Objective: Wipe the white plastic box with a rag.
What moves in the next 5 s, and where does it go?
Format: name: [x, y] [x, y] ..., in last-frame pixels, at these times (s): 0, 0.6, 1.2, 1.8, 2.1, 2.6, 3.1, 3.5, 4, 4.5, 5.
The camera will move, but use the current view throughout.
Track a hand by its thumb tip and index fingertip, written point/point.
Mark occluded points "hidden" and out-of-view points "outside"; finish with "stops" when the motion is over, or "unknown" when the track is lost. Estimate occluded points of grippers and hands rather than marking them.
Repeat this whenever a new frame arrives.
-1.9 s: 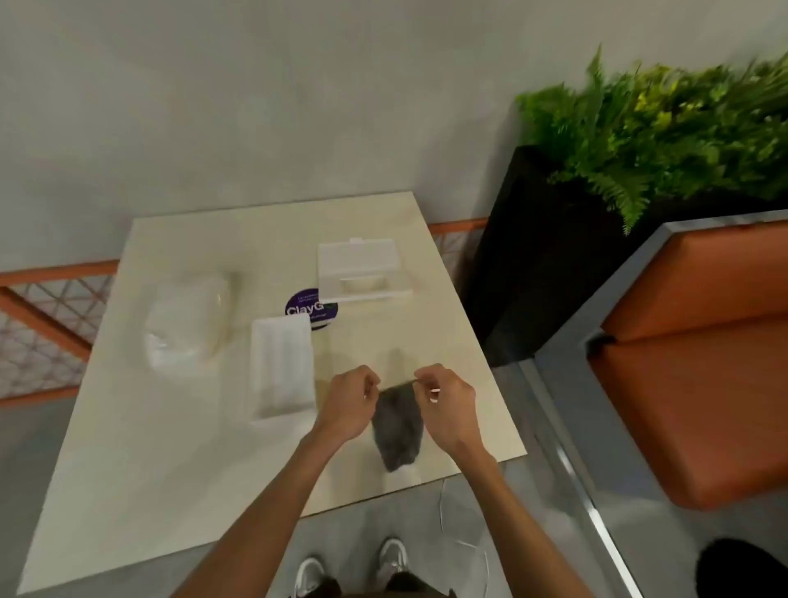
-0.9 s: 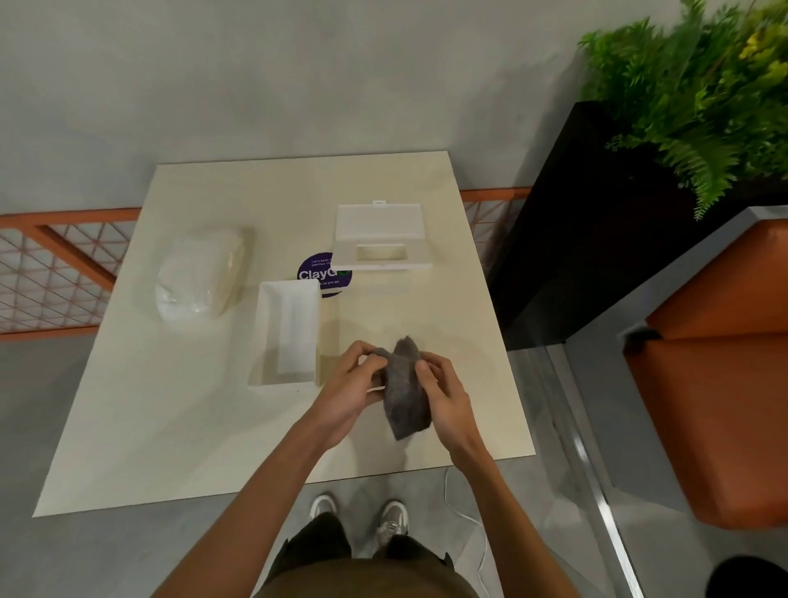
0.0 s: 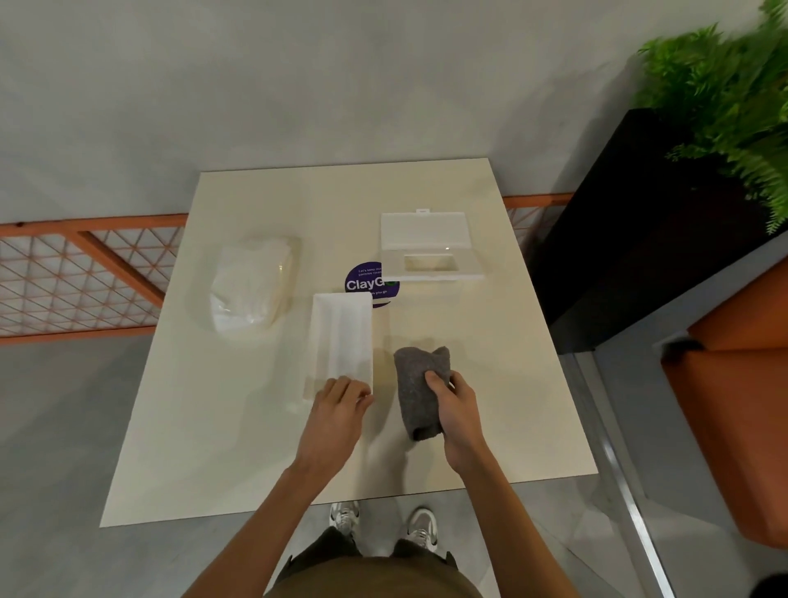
dark gray rag: [420, 388] [386, 379] [388, 342] [344, 330] [305, 361] [302, 361] [297, 359] [355, 316] [349, 323] [363, 311] [374, 305]
left hand: [366, 397]/[364, 399] [291, 382]/[298, 388] [304, 389]/[285, 362] [311, 397]/[288, 357] [305, 401]/[288, 370] [307, 401]/[288, 369] [305, 401]/[289, 368] [312, 395]/[288, 351] [322, 386]/[309, 347] [322, 385]/[309, 345] [328, 379]/[307, 331]
right hand: [428, 372]/[427, 372] [399, 366]/[399, 365] [396, 346]/[400, 331] [337, 352]/[350, 332] [294, 383]/[302, 363] [301, 382]/[295, 364] [294, 376]/[297, 363] [355, 330]/[356, 316] [350, 342]/[350, 322] [367, 330]/[364, 311] [373, 319]/[374, 303]

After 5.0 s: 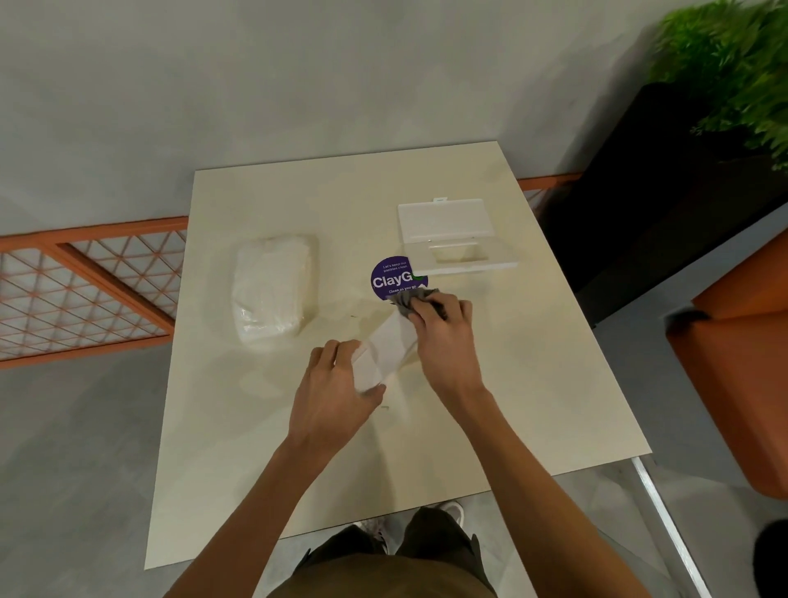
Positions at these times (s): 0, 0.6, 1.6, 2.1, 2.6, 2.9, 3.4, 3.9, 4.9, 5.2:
dark gray rag: [419, 302] [421, 307] [418, 312] [431, 322] [452, 319] [424, 325] [392, 311] [401, 296] [408, 292] [411, 285]
white plastic box: [389, 344] [395, 340] [395, 340] [395, 331] [405, 313] [393, 324] [386, 327] [388, 325] stops
left hand: [384, 385]/[355, 336] [413, 350]/[400, 318] [413, 348]/[404, 318] [420, 340]/[407, 304] [417, 350]/[385, 297] [408, 354]/[375, 303] [396, 358]/[370, 317] [398, 353]/[370, 313] stops
right hand: [420, 317]/[418, 301] [414, 325]/[414, 302] [416, 334]/[415, 308] [442, 294]/[429, 306] [477, 283]/[461, 268] [438, 294]/[422, 278] [403, 328]/[395, 303] [407, 314]/[401, 293] [410, 325]/[403, 288] [421, 305]/[407, 278]

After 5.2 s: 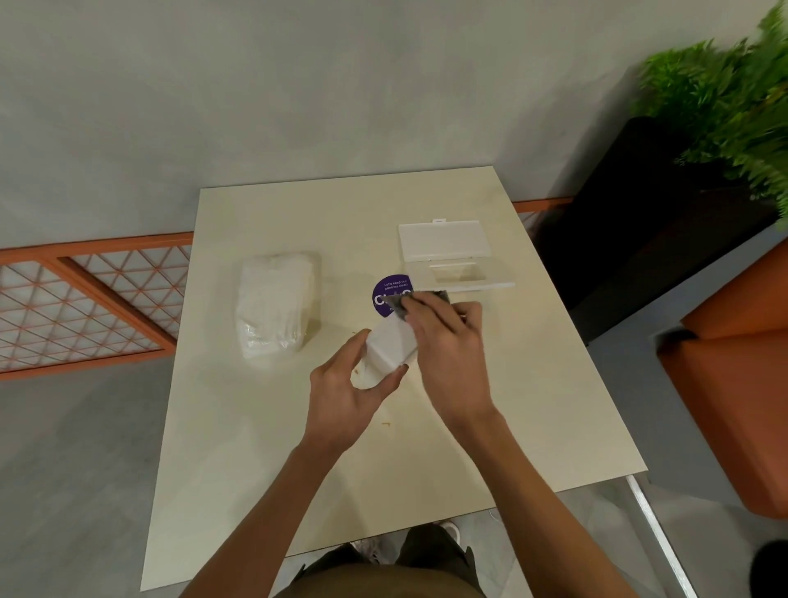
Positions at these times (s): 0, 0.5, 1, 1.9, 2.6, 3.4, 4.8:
dark gray rag: [416, 303] [420, 296] [435, 327] [457, 357] [364, 344] [366, 355] [386, 356]
white plastic box: [396, 339] [398, 336] [401, 334] [402, 346] [397, 350] [398, 353] [394, 366]
left hand: [403, 367]/[374, 331] [404, 369]/[372, 331] [403, 369]/[373, 334] [384, 360]/[360, 315] [374, 382]/[354, 347] [370, 393]/[351, 354] [369, 402]/[347, 372]
right hand: [425, 323]/[412, 297] [425, 315]/[416, 287] [445, 293]/[433, 300] [475, 318]/[455, 320] [380, 352]/[372, 333] [368, 372]/[361, 353] [380, 373]/[380, 348]

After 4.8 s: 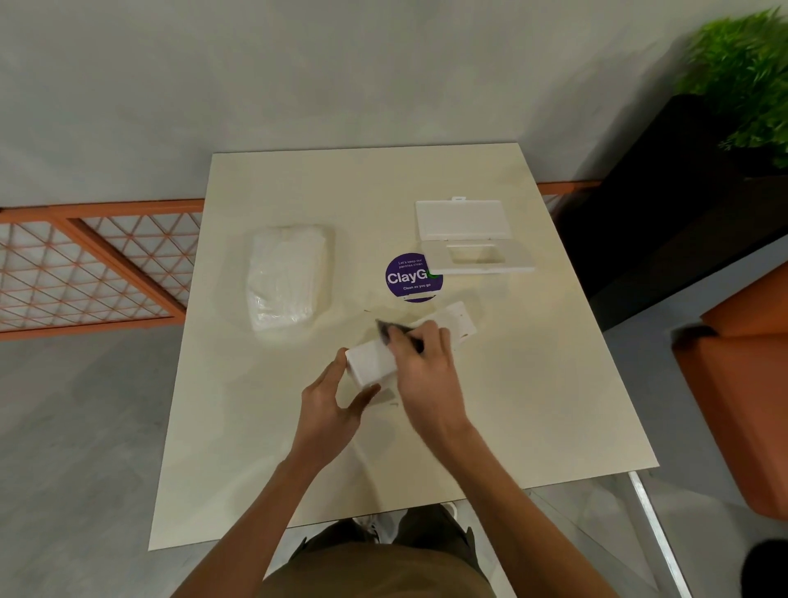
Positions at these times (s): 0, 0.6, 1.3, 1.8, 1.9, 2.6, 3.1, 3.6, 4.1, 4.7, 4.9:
dark gray rag: [399, 337] [396, 343] [421, 323] [399, 337] [401, 337] [437, 309] [443, 303] [456, 295] [464, 293] [430, 341] [460, 321]
white plastic box: [406, 348] [413, 342] [404, 339] [410, 335] [411, 335] [406, 336] [408, 334] [418, 326] stops
left hand: [379, 383]/[358, 351] [393, 370]/[379, 334] [395, 367]/[376, 330] [396, 366]/[380, 329] [396, 366]/[380, 329] [398, 362]/[378, 323] [398, 361]/[379, 318] [421, 344]/[412, 307] stops
right hand: [392, 354]/[393, 328] [384, 355]/[385, 338] [419, 341]/[414, 314] [407, 361]/[404, 325] [413, 357]/[404, 323] [444, 329]/[436, 295] [443, 320]/[440, 287] [453, 312]/[455, 287] [449, 302]/[436, 295] [434, 322]/[435, 331] [461, 303]/[459, 308]

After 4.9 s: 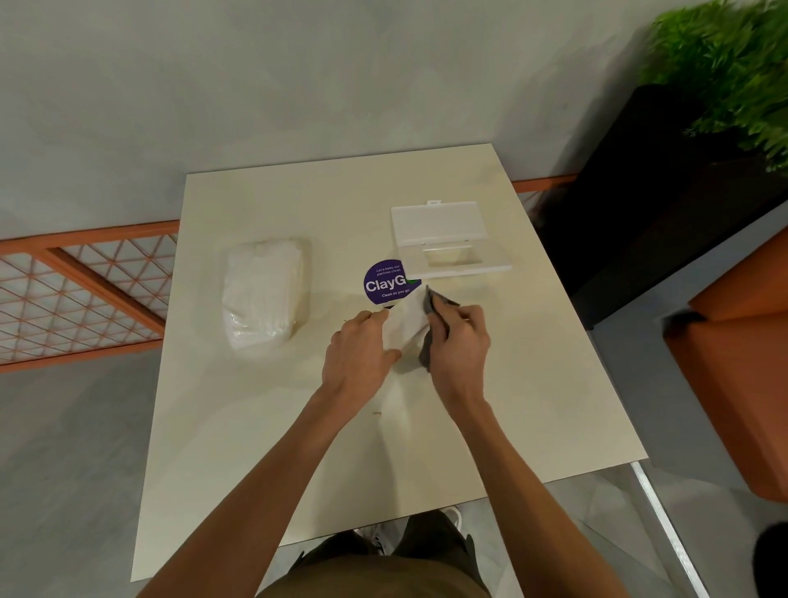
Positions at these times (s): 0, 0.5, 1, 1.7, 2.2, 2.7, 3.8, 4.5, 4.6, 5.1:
dark gray rag: [433, 325] [427, 328] [438, 325] [460, 348] [409, 301] [399, 283] [400, 271] [378, 299] [389, 289] [391, 286]
white plastic box: [396, 328] [396, 330] [400, 322] [400, 309] [384, 310] stops
left hand: [398, 349]/[385, 310] [399, 353]/[386, 316] [402, 351]/[382, 308] [430, 314]/[413, 273] [393, 334]/[369, 288] [387, 338]/[376, 307] [387, 339]/[358, 295] [385, 341]/[366, 296] stops
right hand: [432, 307]/[432, 312] [425, 311]/[420, 315] [446, 296]/[442, 291] [484, 317]/[479, 304] [408, 300]/[400, 277] [405, 304]/[398, 282] [416, 288]/[400, 264] [388, 329]/[374, 298] [398, 317]/[384, 288] [402, 311]/[383, 284]

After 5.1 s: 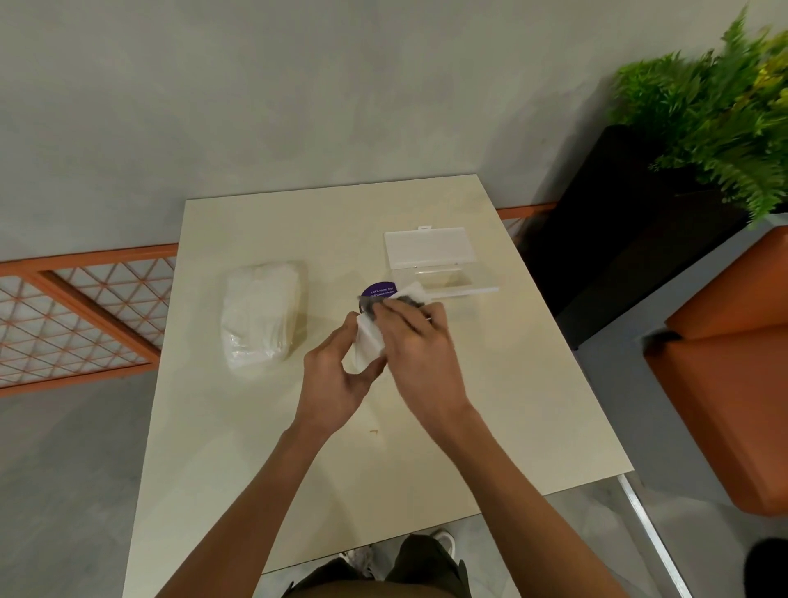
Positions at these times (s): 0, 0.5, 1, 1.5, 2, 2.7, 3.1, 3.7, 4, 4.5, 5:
dark gray rag: [389, 306] [407, 296] [437, 344] [448, 347] [425, 313] [405, 316] [400, 313] [382, 321] [405, 321] [418, 321] [420, 320]
white plastic box: [383, 328] [386, 326] [399, 316] [402, 311] [385, 334] stops
left hand: [386, 358]/[365, 317] [387, 356]/[362, 317] [424, 333]/[396, 282] [394, 326]/[370, 282] [377, 355]/[349, 316] [372, 359]/[349, 321] [370, 363]/[347, 324] [371, 364]/[349, 326] [372, 360]/[347, 326] [372, 364]/[348, 335] [370, 369]/[346, 342]
right hand: [399, 328]/[381, 303] [418, 314]/[404, 293] [449, 304]/[439, 291] [456, 320]/[462, 305] [418, 300]/[440, 277] [404, 314]/[397, 313] [404, 313]/[392, 313] [377, 331]/[364, 328] [408, 326]/[396, 323] [417, 324]/[407, 318] [422, 335]/[413, 325]

